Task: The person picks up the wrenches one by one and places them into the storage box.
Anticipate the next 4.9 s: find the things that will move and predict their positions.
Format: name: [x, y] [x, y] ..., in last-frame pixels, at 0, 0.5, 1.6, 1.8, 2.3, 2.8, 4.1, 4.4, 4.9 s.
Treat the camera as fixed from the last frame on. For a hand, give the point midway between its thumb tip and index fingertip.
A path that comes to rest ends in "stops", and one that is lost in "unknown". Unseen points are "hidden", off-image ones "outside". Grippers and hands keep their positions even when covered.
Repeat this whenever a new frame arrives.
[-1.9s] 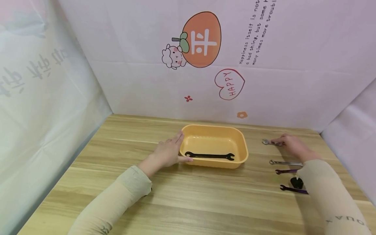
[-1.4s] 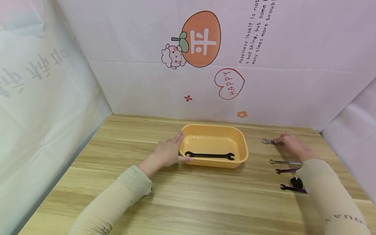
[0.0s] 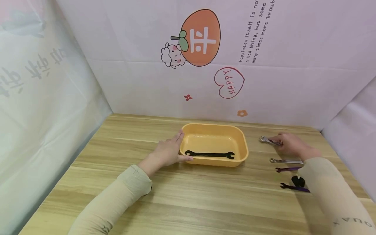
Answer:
silver double open-end wrench: [275, 143] [273, 139] [263, 136] [259, 136] [252, 135] [244, 135] [220, 138] [216, 138] [214, 140]
right hand: [277, 143] [276, 140] [265, 137] [262, 137] [254, 136] [245, 136] [221, 139] [218, 139] [214, 142]

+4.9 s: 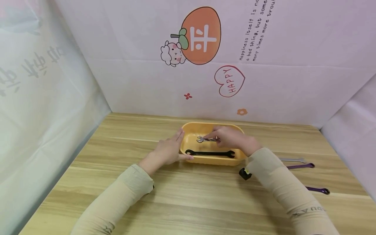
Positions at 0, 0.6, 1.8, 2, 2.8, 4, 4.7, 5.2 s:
silver double open-end wrench: [214, 139] [212, 143] [207, 147] [207, 148] stops
right hand: [215, 141] [211, 145] [207, 148] [207, 149] [207, 150] [207, 149] [213, 146] [221, 143]

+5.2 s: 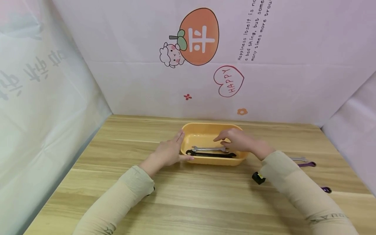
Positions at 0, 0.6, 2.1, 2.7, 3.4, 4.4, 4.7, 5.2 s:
small silver combination wrench: [294, 159] [294, 159] [294, 159] [294, 159] [283, 158] stops
right hand: [221, 143] [235, 141] [271, 154] [282, 157] [288, 160] [286, 156] [287, 156] [283, 156]

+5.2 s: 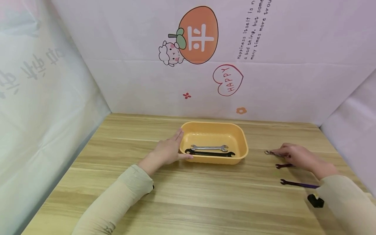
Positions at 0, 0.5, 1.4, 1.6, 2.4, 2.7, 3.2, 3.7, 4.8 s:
small silver combination wrench: [281, 155] [280, 154] [278, 151] [278, 150] [272, 143] [270, 141] [265, 137] [256, 136] [236, 133]
right hand: [282, 154] [281, 154] [280, 151] [279, 151] [273, 144] [271, 142] [266, 139] [257, 137] [238, 133]

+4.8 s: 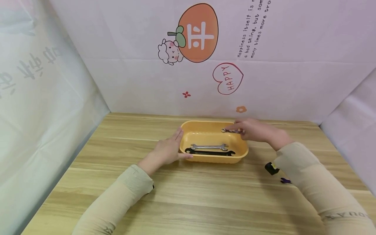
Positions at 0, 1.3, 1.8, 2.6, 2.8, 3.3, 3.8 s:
small silver combination wrench: [237, 132] [220, 134] [217, 137] [215, 141] [215, 141] [213, 144] [213, 146]
right hand: [238, 132] [219, 136] [216, 140] [215, 142] stops

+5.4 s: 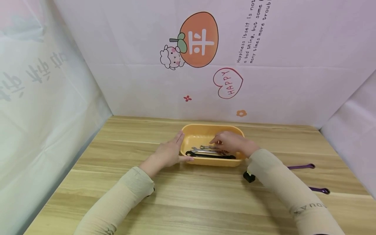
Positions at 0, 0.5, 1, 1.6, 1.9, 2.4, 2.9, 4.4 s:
right hand: [217, 146] [222, 146] [232, 146] [243, 143] [249, 147] [262, 152] [278, 158] [295, 167]

